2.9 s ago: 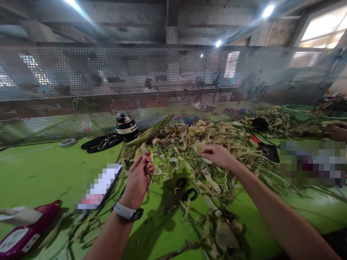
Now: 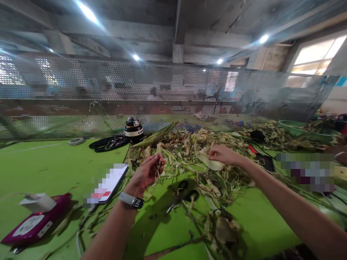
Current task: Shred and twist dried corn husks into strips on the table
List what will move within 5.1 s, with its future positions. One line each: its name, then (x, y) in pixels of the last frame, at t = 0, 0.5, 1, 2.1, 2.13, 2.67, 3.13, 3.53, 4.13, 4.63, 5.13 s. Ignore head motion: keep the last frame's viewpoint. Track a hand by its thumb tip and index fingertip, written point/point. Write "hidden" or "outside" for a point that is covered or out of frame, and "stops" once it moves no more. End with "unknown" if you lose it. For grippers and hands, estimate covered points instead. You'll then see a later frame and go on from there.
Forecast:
bunch of thin corn husk strips: (162, 160) (169, 170) (171, 169) (175, 170) (175, 170) (176, 169) (178, 170) (189, 176) (169, 159) (183, 166) (166, 162)
left hand: (160, 157)/(160, 157) (169, 165)/(169, 165) (172, 167)/(170, 168) (175, 170)/(174, 171) (175, 170)/(174, 171) (175, 169)/(174, 171) (179, 173)/(178, 177) (193, 180)/(189, 189) (168, 156)/(167, 161) (178, 181)/(182, 186) (159, 156)/(162, 161)
right hand: (210, 159)/(211, 160) (174, 172)/(173, 170) (174, 170)/(174, 171) (179, 167)/(180, 168) (179, 168)/(180, 169) (179, 166)/(182, 166) (181, 167)/(185, 167) (186, 166)/(186, 165) (172, 159)/(175, 167) (180, 156)/(181, 160) (171, 165)/(174, 172)

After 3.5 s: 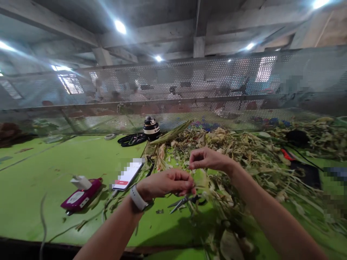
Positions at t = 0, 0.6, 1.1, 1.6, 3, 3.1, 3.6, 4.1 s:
bunch of thin corn husk strips: (193, 179) (178, 158) (190, 168) (174, 161) (177, 169) (178, 169) (181, 167) (185, 171)
left hand: (195, 185)/(190, 193) (177, 155)/(175, 160) (183, 183)/(187, 188) (168, 155)/(171, 160) (176, 161)/(175, 161) (176, 161)/(176, 161) (180, 165)/(182, 161) (188, 171)/(188, 174)
right hand: (190, 168)/(193, 167) (180, 160)/(183, 168) (187, 157)/(189, 161) (177, 165)/(181, 172) (171, 175)/(171, 174) (172, 173)/(172, 174) (181, 158)/(185, 162) (181, 157)/(185, 162)

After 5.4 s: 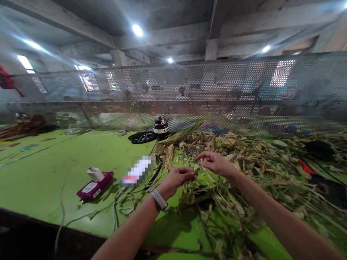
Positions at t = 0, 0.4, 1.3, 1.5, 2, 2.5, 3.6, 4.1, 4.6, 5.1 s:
bunch of thin corn husk strips: (195, 173) (198, 183) (198, 187) (200, 186) (199, 193) (199, 194) (198, 195) (198, 194) (199, 196) (198, 189)
left hand: (198, 173)/(196, 176) (201, 188)/(202, 188) (200, 183)/(198, 188) (200, 185)/(199, 187) (198, 187)/(198, 185) (198, 188)/(200, 183) (197, 191)/(197, 184) (197, 188)/(197, 182) (197, 191)/(198, 186) (196, 186)/(201, 184)
right hand: (198, 164)/(197, 161) (196, 161)/(195, 159) (202, 184)/(207, 191) (205, 181)/(210, 189) (201, 197)/(208, 204) (202, 201)/(208, 206) (205, 201)/(200, 188) (201, 196)/(198, 193) (202, 197)/(200, 194) (204, 186)/(202, 187)

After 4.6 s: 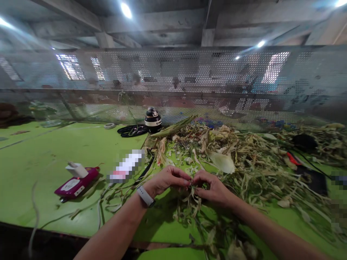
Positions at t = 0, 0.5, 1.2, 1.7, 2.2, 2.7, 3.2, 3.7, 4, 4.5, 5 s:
bunch of thin corn husk strips: (191, 189) (191, 182) (191, 182) (193, 180) (192, 178) (194, 181) (194, 180) (191, 179) (190, 179) (192, 177) (192, 176)
left hand: (190, 185)/(190, 180) (189, 179)/(194, 177) (192, 180)/(197, 175) (192, 177)/(195, 173) (191, 174)/(193, 168) (196, 178)/(192, 169) (196, 176)/(193, 181) (192, 170)/(190, 174) (191, 171)/(190, 175) (194, 172)/(190, 177) (191, 170)/(188, 175)
right hand: (195, 191)/(193, 188) (197, 180)/(195, 180) (196, 178)/(193, 178) (197, 175)/(197, 176) (196, 177)/(197, 177) (197, 179)/(196, 179) (198, 178)/(195, 177) (199, 178)/(199, 177) (193, 180)/(195, 177) (195, 174)/(198, 172) (198, 171)/(197, 170)

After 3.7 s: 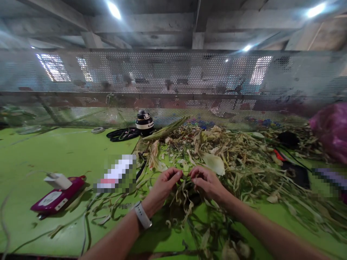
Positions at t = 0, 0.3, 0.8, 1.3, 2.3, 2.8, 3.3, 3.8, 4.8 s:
left hand: (184, 172)/(183, 177) (184, 173)/(183, 177) (186, 174)/(183, 179) (184, 173)/(181, 177) (187, 177)/(182, 184) (185, 177)/(183, 181) (188, 184)/(186, 181) (184, 178)/(178, 176) (187, 177)/(189, 181)
right hand: (192, 180)/(192, 179) (186, 183)/(188, 179) (188, 176)/(191, 174) (190, 173)/(190, 172) (185, 183)/(191, 189) (191, 175)/(191, 180) (191, 173)/(194, 180) (186, 192)/(187, 194) (192, 172)/(192, 178)

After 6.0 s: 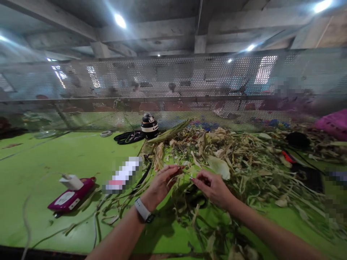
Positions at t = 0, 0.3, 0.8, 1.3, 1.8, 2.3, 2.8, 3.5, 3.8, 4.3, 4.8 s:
black-handled scissors: (190, 199) (190, 199) (190, 199) (190, 199) (190, 199) (196, 201) (212, 183) (196, 179) (195, 175) stops
bunch of thin corn husk strips: (184, 178) (184, 176) (184, 175) (192, 182) (176, 171) (179, 170) (174, 166) (176, 164) (177, 165) (179, 169) (179, 169)
left hand: (178, 169)/(178, 168) (177, 171)/(177, 163) (178, 170)/(179, 162) (195, 191)/(193, 180) (175, 166)/(174, 163) (180, 171)/(178, 160) (174, 165)/(171, 158) (176, 165)/(170, 153) (176, 167)/(168, 153) (181, 171)/(171, 154) (180, 171)/(171, 155)
right hand: (193, 180)/(197, 184) (195, 178)/(201, 185) (199, 174)/(205, 181) (196, 173)/(199, 178) (197, 191)/(193, 191) (209, 203)/(204, 198) (226, 183)/(223, 182) (199, 187)/(204, 187) (201, 183)/(202, 178) (202, 182)/(202, 174) (202, 183)/(204, 178)

